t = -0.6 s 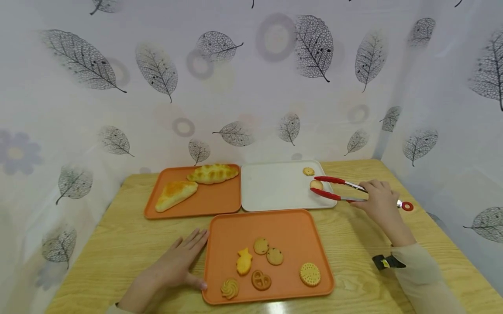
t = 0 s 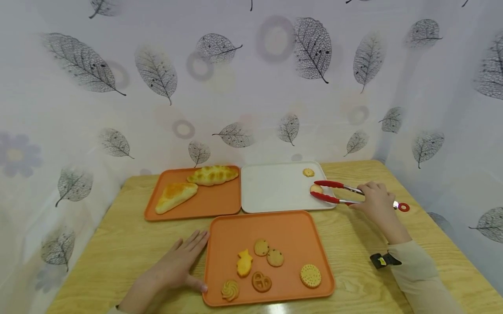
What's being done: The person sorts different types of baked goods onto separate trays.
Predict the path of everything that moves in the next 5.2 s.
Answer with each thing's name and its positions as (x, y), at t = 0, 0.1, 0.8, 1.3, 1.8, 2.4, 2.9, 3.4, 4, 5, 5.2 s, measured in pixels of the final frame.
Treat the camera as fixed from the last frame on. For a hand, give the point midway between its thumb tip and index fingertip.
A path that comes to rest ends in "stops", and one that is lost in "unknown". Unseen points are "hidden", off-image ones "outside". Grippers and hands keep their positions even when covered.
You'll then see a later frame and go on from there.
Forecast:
red-tipped metal tongs: (351, 195) (351, 194) (339, 193) (314, 208) (299, 227) (296, 236) (298, 237) (304, 227) (308, 225) (317, 205) (322, 200)
brown chocolate chip cookie: (261, 248) (261, 248) (261, 248) (261, 248) (261, 248) (261, 248) (261, 244) (269, 230) (271, 233) (278, 202) (283, 196)
right hand: (354, 197) (355, 197) (343, 197) (319, 211) (303, 229) (300, 239) (301, 240) (307, 230) (310, 228) (320, 208) (325, 203)

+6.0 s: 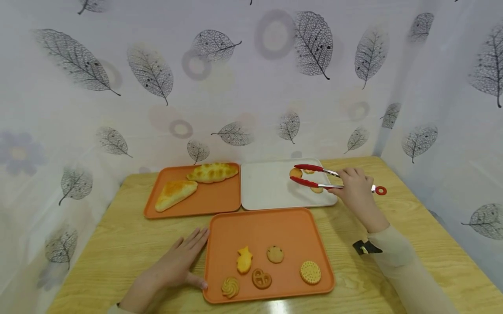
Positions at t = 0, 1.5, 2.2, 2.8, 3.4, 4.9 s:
red-tipped metal tongs: (332, 180) (322, 171) (325, 183) (325, 201) (318, 232) (324, 211)
brown chocolate chip cookie: (275, 254) (275, 254) (275, 254) (275, 254) (275, 254) (285, 222)
right hand: (333, 183) (322, 174) (327, 185) (328, 206) (319, 235) (328, 212)

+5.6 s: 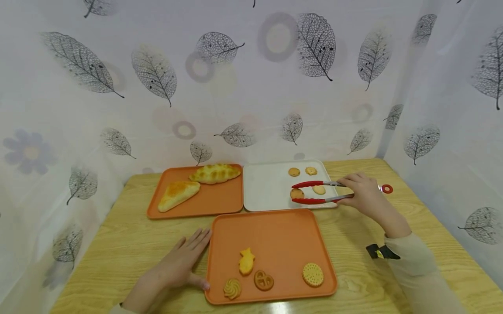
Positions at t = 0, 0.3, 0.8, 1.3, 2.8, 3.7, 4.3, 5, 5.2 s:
red-tipped metal tongs: (335, 191) (336, 189) (334, 189) (335, 190) (291, 236) (290, 242) (299, 223) (310, 199) (313, 192)
yellow fish-shaped cookie: (246, 261) (246, 261) (246, 261) (246, 261) (246, 261) (252, 267) (261, 241) (272, 204) (274, 194)
right hand: (338, 194) (338, 191) (336, 190) (337, 192) (293, 236) (291, 241) (302, 225) (314, 201) (316, 194)

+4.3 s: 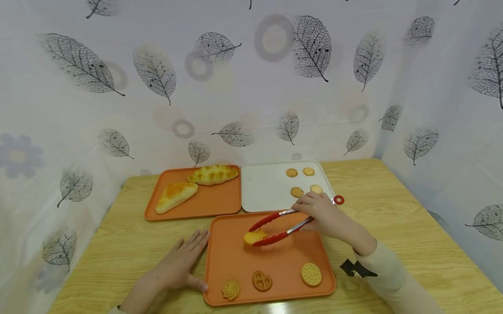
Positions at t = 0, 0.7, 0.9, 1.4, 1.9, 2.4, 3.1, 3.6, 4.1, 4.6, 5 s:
red-tipped metal tongs: (292, 220) (304, 197) (307, 190) (306, 175) (305, 171) (303, 171) (306, 173) (319, 184) (335, 198) (344, 220) (348, 236)
yellow fish-shaped cookie: (255, 236) (266, 201) (269, 191) (271, 176) (273, 172) stops
right hand: (295, 221) (308, 199) (310, 192) (307, 179) (305, 175) (303, 175) (306, 177) (321, 187) (338, 201) (347, 222) (350, 238)

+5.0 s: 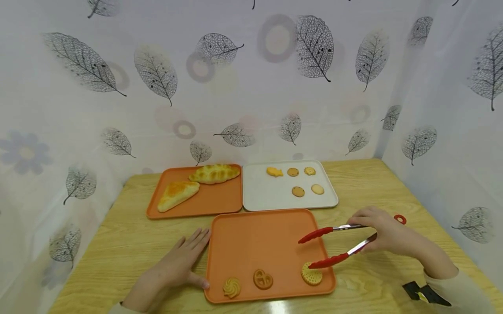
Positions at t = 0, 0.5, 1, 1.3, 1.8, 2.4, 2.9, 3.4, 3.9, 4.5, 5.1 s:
red-tipped metal tongs: (351, 238) (354, 250) (352, 249) (349, 241) (339, 222) (328, 204) (319, 196) (315, 195) (316, 194) (311, 200) (297, 224)
large round dotted biscuit: (312, 273) (312, 273) (310, 269) (308, 260) (298, 233) (288, 205) (282, 195) stops
right hand: (352, 240) (354, 253) (352, 252) (351, 243) (342, 223) (331, 206) (321, 199) (315, 196) (317, 195) (314, 201) (300, 227)

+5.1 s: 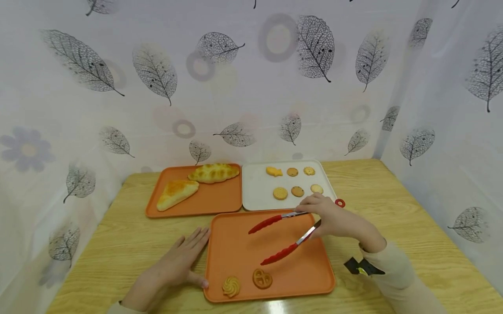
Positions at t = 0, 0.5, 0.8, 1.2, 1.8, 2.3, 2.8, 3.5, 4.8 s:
red-tipped metal tongs: (297, 224) (293, 241) (292, 244) (292, 243) (298, 234) (306, 219) (308, 199) (298, 180) (285, 171)
pretzel-shaped cookie: (262, 278) (262, 278) (262, 278) (260, 275) (262, 261) (265, 235) (267, 207) (262, 181) (255, 172)
right hand: (300, 227) (296, 244) (297, 246) (295, 245) (300, 237) (309, 219) (311, 201) (300, 183) (284, 174)

